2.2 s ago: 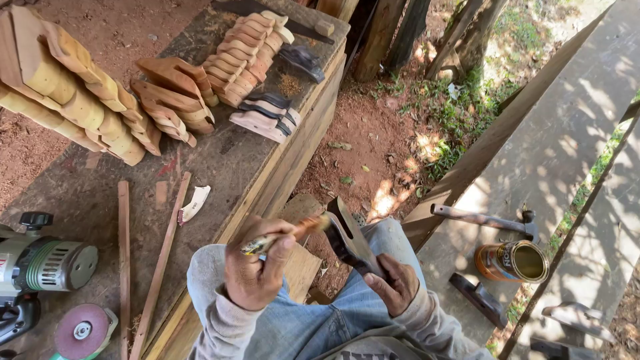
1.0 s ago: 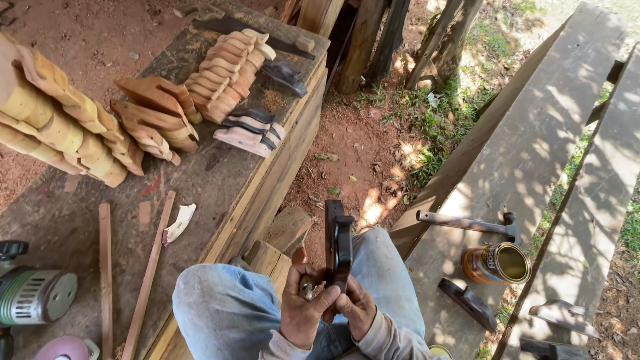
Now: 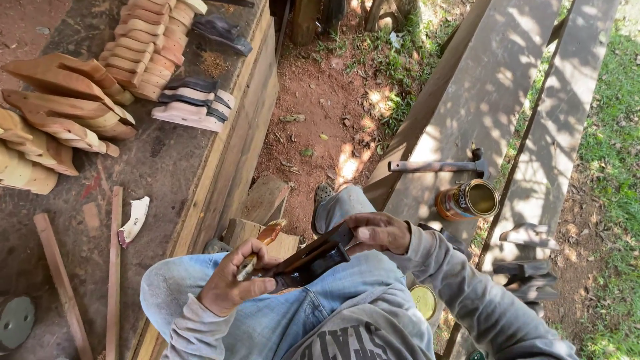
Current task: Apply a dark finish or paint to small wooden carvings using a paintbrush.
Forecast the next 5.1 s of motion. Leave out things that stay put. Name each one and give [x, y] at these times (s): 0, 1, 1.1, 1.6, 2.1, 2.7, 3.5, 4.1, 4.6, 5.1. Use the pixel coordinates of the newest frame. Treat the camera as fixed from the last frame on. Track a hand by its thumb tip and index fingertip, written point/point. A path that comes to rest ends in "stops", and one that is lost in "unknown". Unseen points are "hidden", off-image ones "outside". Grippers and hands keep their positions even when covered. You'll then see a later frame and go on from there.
wooden-handled paintbrush: [260, 247] [256, 233] [236, 219] [272, 245] [269, 233] [286, 239] [234, 240] [243, 235] [242, 233] [223, 246]
dark slotted wooden carving: [308, 260] [308, 257] [307, 250] [321, 224] [327, 226] [327, 228] [345, 222] [350, 227] [358, 233] [362, 228]
left hand: [271, 289]/[263, 265] [269, 259]/[268, 244] [250, 223]/[254, 217] [272, 250]/[273, 239] [277, 228]/[274, 228] [289, 236]/[290, 239] [240, 236]/[243, 234] [244, 232]/[246, 234] [233, 228]/[237, 229] [229, 244]/[226, 240]
right hand: [363, 234]/[339, 234] [337, 251]/[328, 240] [338, 244]/[331, 234] [348, 231]/[342, 223] [352, 232]/[346, 222] [358, 227]/[352, 220] [390, 230]/[376, 211] [392, 237]/[372, 220] [391, 245]/[364, 234] [397, 245]/[370, 235]

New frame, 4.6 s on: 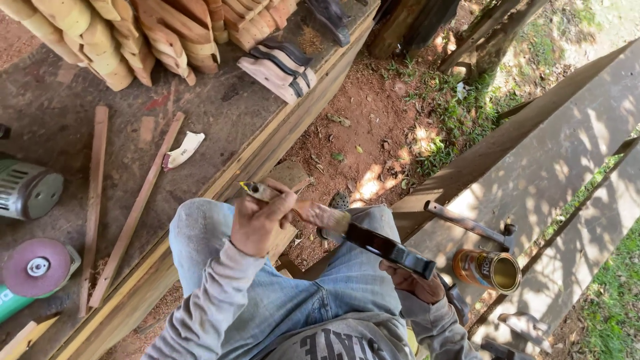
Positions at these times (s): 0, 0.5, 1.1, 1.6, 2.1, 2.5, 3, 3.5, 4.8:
wooden-handled paintbrush: [296, 207] [284, 211] [325, 238] [320, 247] [322, 244] [307, 223] [353, 292] [303, 215] [312, 229]
dark slotted wooden carving: [385, 249] [392, 245] [371, 245] [373, 234] [374, 243] [373, 241] [373, 226] [366, 236] [379, 252]
left hand: [291, 199]/[293, 201] [288, 212]/[288, 207] [334, 249]/[332, 240] [327, 252]/[328, 250] [333, 256]/[337, 246] [318, 227]/[315, 229] [357, 309]/[365, 296] [309, 216]/[307, 218] [317, 228]/[316, 225]
right hand: [415, 271]/[391, 252] [421, 273]/[398, 255] [383, 279]/[375, 273] [386, 271]/[374, 259] [389, 279]/[377, 281] [391, 277]/[376, 258] [385, 265]/[368, 256] [383, 272]/[367, 259] [401, 266]/[407, 244]

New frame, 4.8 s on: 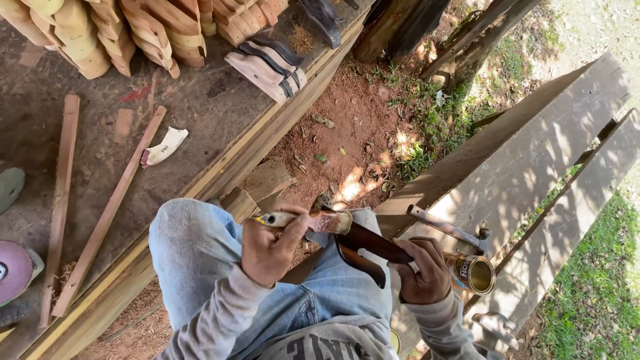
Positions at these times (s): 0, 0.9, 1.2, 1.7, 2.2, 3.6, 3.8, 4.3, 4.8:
wooden-handled paintbrush: [303, 221] [315, 233] [326, 229] [335, 256] [302, 213] [344, 210] [364, 200] [381, 205] [382, 207]
dark slotted wooden carving: [368, 248] [360, 243] [360, 244] [364, 239] [383, 239] [403, 253] [415, 246] [406, 247] [407, 244]
left hand: [309, 220]/[307, 217] [322, 232]/[319, 235] [328, 226]/[327, 227] [342, 260]/[342, 254] [303, 212]/[302, 212] [351, 205]/[346, 208] [372, 198]/[367, 198] [389, 204]/[383, 203] [390, 208]/[383, 209]
right hand: [389, 263]/[396, 241] [383, 257]/[391, 238] [385, 260]/[393, 240] [387, 258]/[395, 237] [405, 257]/[414, 241] [432, 255]/[433, 247] [430, 248]/[438, 243] [413, 246]/[423, 244] [415, 245]/[425, 247]

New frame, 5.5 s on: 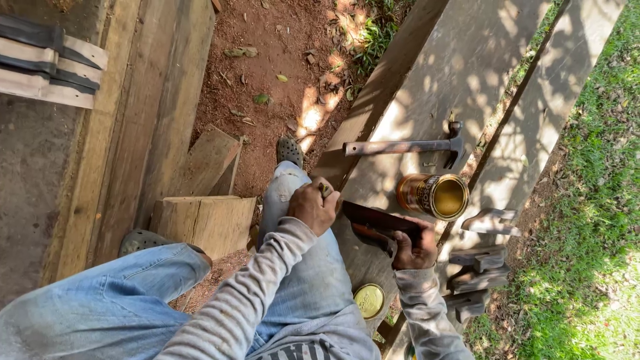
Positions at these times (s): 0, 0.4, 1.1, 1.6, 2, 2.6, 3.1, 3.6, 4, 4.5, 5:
wooden-handled paintbrush: [327, 193] [331, 194] [346, 199] [364, 266] [364, 255] [353, 235] [333, 207] [344, 203] [327, 193] [328, 189] [362, 211]
dark slotted wooden carving: [380, 225] [375, 228] [369, 224] [361, 226] [368, 220] [365, 221] [361, 225] [364, 222] [379, 216] [376, 219] [383, 225]
left hand: [338, 193]/[331, 194] [341, 192]/[333, 194] [345, 187]/[347, 196] [378, 266]/[367, 268] [373, 254]/[366, 256] [366, 234]/[358, 235] [348, 202]/[336, 210] [354, 194]/[337, 202] [323, 177]/[324, 189] [324, 180]/[326, 186] [368, 207]/[365, 209]
right hand: [398, 225]/[409, 218] [388, 230]/[399, 218] [377, 233]/[394, 221] [364, 230]/[371, 222] [368, 228]/[374, 221] [370, 217]/[377, 212] [367, 220]/[374, 213] [370, 221]/[377, 214] [391, 211]/[396, 204] [400, 220]/[403, 216] [407, 225]/[407, 224]

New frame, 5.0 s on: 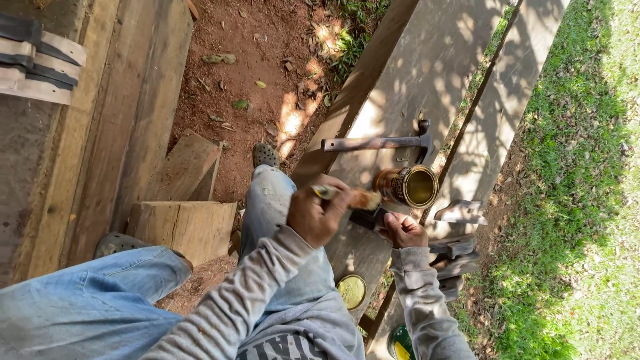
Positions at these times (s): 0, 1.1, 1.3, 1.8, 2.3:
wooden-handled paintbrush: [344, 196] [332, 194] [322, 192] [332, 207] [342, 200]
dark slotted wooden carving: [368, 218] [366, 222] [363, 222] [352, 210] [356, 212]
left hand: [349, 192]/[348, 194] [334, 187]/[331, 191] [322, 182]/[319, 187] [347, 204]/[344, 199] [353, 195]/[345, 195]
right hand: [390, 217]/[391, 216] [380, 232]/[378, 224] [379, 236]/[378, 228] [381, 232]/[378, 225] [377, 226]/[375, 221]

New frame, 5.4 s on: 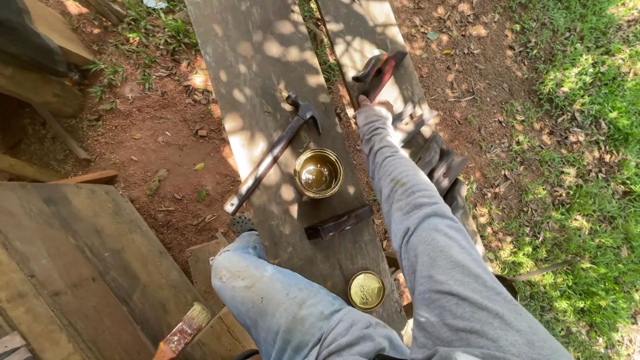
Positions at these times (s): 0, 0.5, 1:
right hand: [366, 99]/[368, 110] [369, 98]/[361, 112] [369, 181]/[368, 189]

